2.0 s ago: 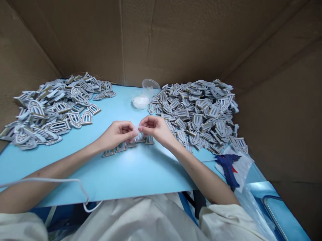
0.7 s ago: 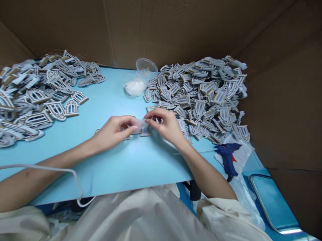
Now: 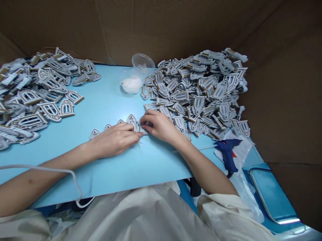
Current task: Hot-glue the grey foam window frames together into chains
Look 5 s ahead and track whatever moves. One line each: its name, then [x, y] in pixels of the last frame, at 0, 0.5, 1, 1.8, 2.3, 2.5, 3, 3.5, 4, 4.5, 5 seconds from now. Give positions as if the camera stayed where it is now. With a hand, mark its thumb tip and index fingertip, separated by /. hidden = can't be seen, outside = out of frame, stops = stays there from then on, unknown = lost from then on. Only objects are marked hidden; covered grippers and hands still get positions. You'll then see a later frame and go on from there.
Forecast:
small translucent window films: [137, 126] [136, 129] [129, 125] hidden hidden hidden [122, 134] [124, 133] [117, 133] [110, 132] [102, 132]
left hand: [137, 140]/[140, 139] [137, 128]/[132, 135] [129, 123]/[127, 129] [126, 140]/[129, 143] [127, 141]/[127, 143] [127, 140]/[126, 143] [122, 131]/[120, 137] [123, 131]/[118, 135] [114, 142]/[113, 143] [116, 147]/[116, 149] [104, 123]/[102, 131]
right hand: [143, 125]/[140, 126] [133, 124]/[137, 123] [137, 121]/[148, 119] [130, 124]/[126, 126] [131, 123]/[125, 124] [130, 125]/[126, 126] [121, 128]/[124, 132] [120, 132]/[125, 128] [125, 127]/[122, 127] [123, 128]/[118, 129] [117, 126]/[115, 122]

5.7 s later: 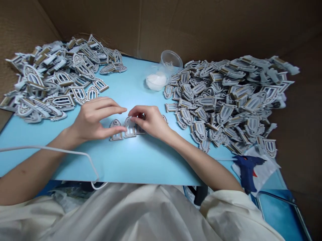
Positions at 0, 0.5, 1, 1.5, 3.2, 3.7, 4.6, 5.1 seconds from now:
left hand: [128, 130]/[128, 113] [128, 138]/[136, 108] [129, 136]/[136, 108] [130, 136]/[136, 106] unknown
right hand: [131, 120]/[127, 119] [128, 127]/[124, 130] [127, 131]/[126, 127] [128, 127]/[127, 122] [163, 71]/[162, 69] [137, 105]/[134, 106] [119, 127]/[115, 130] [117, 128]/[113, 125]

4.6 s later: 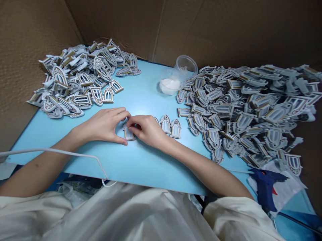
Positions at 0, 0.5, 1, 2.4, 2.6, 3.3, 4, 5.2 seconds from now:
blue hot glue gun: [265, 186] [265, 186] [277, 177] outside [251, 136] [189, 134] [182, 134] [181, 134]
small grey arched foam window frame: [175, 129] [175, 129] [175, 129] [175, 129] [175, 129] [162, 127] stops
left hand: [127, 140]/[126, 124] [128, 141]/[124, 124] [132, 126]/[133, 118] [163, 135]/[163, 120] [174, 140]/[177, 117] [162, 135]/[160, 118] stops
right hand: [132, 128]/[128, 130] [130, 129]/[126, 126] [247, 163]/[252, 171] [298, 186]/[275, 177] [225, 143]/[216, 136] [183, 141]/[185, 149] [179, 142]/[187, 147] [178, 142]/[182, 149]

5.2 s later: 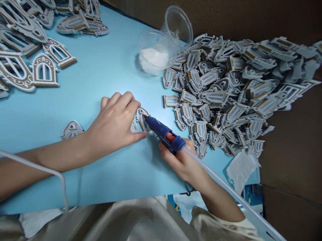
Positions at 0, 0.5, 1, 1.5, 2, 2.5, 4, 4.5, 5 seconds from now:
blue hot glue gun: [166, 136] [166, 135] [165, 135] [309, 100] [288, 111] [256, 119] [169, 134] stops
small grey arched foam window frame: [143, 120] [143, 120] [143, 119] [145, 123] [151, 120] [148, 121] [145, 123] stops
left hand: [142, 132]/[137, 112] [142, 132]/[138, 112] [143, 130]/[139, 113] [140, 134]/[139, 113] [146, 123]/[152, 109] [144, 130]/[153, 104] [146, 134]/[140, 113] stops
right hand: [162, 144]/[165, 153] [162, 144]/[172, 155] [160, 144]/[167, 155] [301, 111]/[296, 123] [255, 116]/[243, 119] [232, 121]/[220, 121] [163, 142]/[167, 151] [163, 142]/[174, 152] [162, 142]/[175, 154]

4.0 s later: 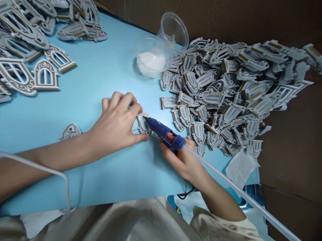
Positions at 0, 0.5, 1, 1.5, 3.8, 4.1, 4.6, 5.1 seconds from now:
blue hot glue gun: [167, 135] [167, 135] [166, 135] [166, 135] hidden outside [214, 136] [155, 138]
small grey arched foam window frame: [144, 125] [144, 124] [144, 124] [144, 124] [150, 127] [159, 120] stops
left hand: [144, 135]/[139, 115] [145, 136]/[139, 115] [146, 135]/[140, 116] [146, 135]/[140, 117] [148, 134]/[155, 102] [151, 127]/[153, 94] [133, 133]/[130, 111] [131, 134]/[128, 115]
right hand: [161, 143]/[165, 151] [161, 142]/[171, 153] [160, 143]/[173, 154] [161, 141]/[169, 152] unknown

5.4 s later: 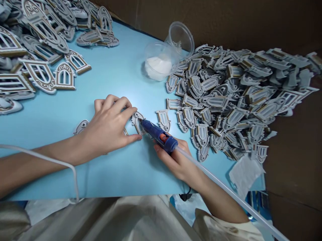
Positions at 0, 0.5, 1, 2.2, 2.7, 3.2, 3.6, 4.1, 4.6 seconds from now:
blue hot glue gun: [160, 137] [160, 137] [159, 137] hidden hidden [295, 134] [296, 135] [313, 122] [234, 132]
small grey arched foam window frame: [139, 123] [139, 123] [139, 123] [142, 127] [141, 127] [144, 128] [146, 130] [144, 132] [144, 132]
left hand: [138, 133]/[137, 115] [139, 134]/[136, 117] [139, 133]/[136, 115] [138, 137]/[137, 119] [136, 131]/[140, 107] [137, 133]/[143, 117] [129, 131]/[157, 128] [132, 135]/[161, 128] [141, 142]/[145, 120]

